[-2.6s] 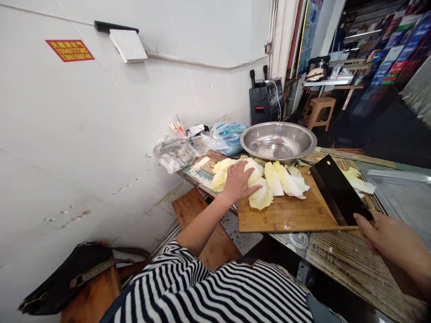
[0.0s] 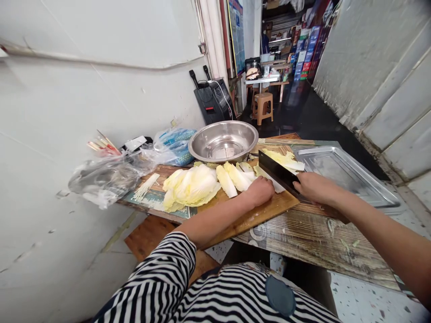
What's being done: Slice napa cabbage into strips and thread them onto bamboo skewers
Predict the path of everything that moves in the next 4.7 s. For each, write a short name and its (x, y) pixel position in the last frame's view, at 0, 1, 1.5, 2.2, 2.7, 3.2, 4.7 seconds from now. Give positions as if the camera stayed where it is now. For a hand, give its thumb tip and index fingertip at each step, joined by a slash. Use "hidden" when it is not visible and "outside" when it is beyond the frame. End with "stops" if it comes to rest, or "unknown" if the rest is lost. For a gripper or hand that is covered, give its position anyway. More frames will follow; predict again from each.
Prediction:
black cleaver with wooden handle: (280, 174) (261, 183) (268, 182) (277, 181) (294, 181) (294, 184) (329, 192)
bunch of napa cabbage leaves: (199, 182) (199, 182) (198, 179) (206, 152) (248, 188) (251, 197) (251, 197)
left hand: (270, 191)/(267, 190) (210, 199)/(201, 178) (204, 189)/(202, 177) (194, 148)/(197, 141) (249, 178)/(251, 175) (261, 174)/(259, 174) (268, 167)/(264, 170)
right hand: (293, 182)/(297, 190) (276, 195)/(280, 202) unknown

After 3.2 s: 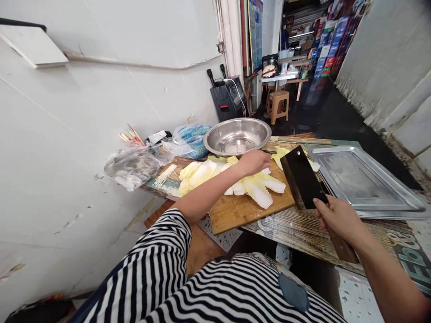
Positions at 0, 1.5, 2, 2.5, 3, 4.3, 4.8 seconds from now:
black cleaver with wooden handle: (304, 180) (342, 190) (289, 170) (288, 171) (291, 170) (304, 161) (283, 170)
left hand: (272, 170)/(270, 169) (279, 163)/(274, 166) (278, 185)/(277, 186) (280, 187)/(278, 188) (276, 177)/(276, 181) (279, 181)/(277, 181) (276, 186)/(274, 189)
right hand: (313, 199)/(318, 211) (365, 212)/(375, 224) (305, 180)/(308, 186) (306, 179)/(307, 186) (306, 179)/(310, 184) (318, 175)/(320, 183) (301, 179)/(305, 184)

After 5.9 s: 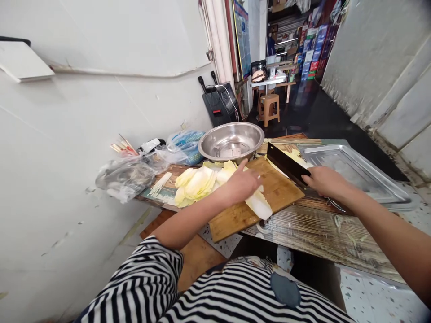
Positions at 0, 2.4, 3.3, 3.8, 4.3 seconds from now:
black cleaver with wooden handle: (288, 166) (280, 165) (267, 173) (260, 178) hidden
bunch of napa cabbage leaves: hidden hidden (204, 180) (205, 178) (196, 175)
left hand: (252, 188)/(256, 186) (243, 171)/(248, 174) (216, 202)/(211, 180) (201, 193)/(212, 177) (194, 177)/(204, 170)
right hand: (303, 175)/(307, 181) (292, 172)/(298, 178) unknown

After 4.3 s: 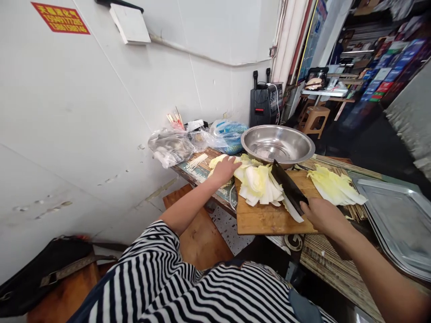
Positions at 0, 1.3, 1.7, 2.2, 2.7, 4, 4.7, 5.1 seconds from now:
black cleaver with wooden handle: hidden (341, 200) (339, 203) (343, 205) (344, 205) (330, 198) (335, 190) (330, 187)
bunch of napa cabbage leaves: (233, 166) (279, 187) (283, 192) stops
napa cabbage leaf: hidden hidden hidden hidden (288, 170) (318, 201) stops
left hand: (232, 168)/(242, 164) (255, 177)/(274, 181) (274, 178)/(288, 172) (274, 173)/(288, 168) (279, 170)/(290, 163) (318, 213)/(313, 208) (319, 213)/(314, 211) (318, 214)/(313, 215)

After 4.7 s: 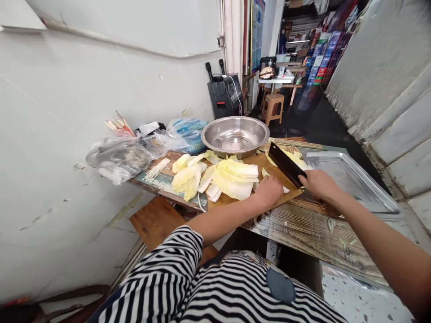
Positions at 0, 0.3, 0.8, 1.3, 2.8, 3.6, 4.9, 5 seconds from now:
black cleaver with wooden handle: (288, 166) (284, 165) (281, 167) (284, 166) (282, 169) (283, 168) (299, 164) (293, 167)
napa cabbage leaf: (275, 181) (273, 181) (275, 197) stops
left hand: (278, 190)/(275, 189) (278, 191)/(275, 192) (253, 179)/(253, 181) (248, 166)/(245, 170) unknown
right hand: (299, 176)/(302, 183) (295, 176)/(300, 183) (292, 179)/(296, 184) (294, 179)/(297, 185) (296, 176)/(299, 182) (295, 178)/(299, 182) (311, 176)/(311, 186) (307, 178)/(308, 186)

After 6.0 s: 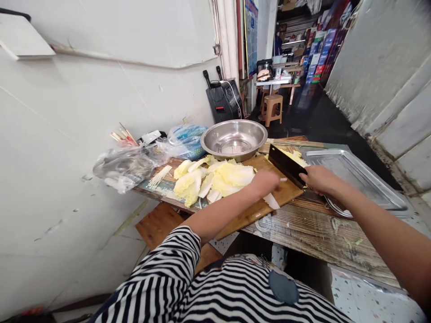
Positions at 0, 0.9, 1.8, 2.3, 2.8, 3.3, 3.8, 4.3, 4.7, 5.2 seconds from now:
black cleaver with wooden handle: (288, 167) (284, 168) (279, 172) (272, 169) (288, 170) (283, 172) (299, 160) (281, 174) (278, 174) (287, 167)
napa cabbage leaf: hidden hidden hidden hidden (236, 191) (238, 191) (277, 157) (271, 180) (272, 182) (262, 162)
left hand: (274, 182)/(271, 183) (247, 171)/(247, 173) (271, 188)/(270, 191) unknown
right hand: (298, 176)/(301, 184) (297, 177)/(301, 182) (295, 181)/(299, 186) (288, 180)/(292, 183) (301, 179)/(304, 186) (296, 181)/(301, 188) (308, 174)/(308, 186) (296, 181)/(301, 186) (292, 182)/(297, 187) (300, 174)/(304, 181)

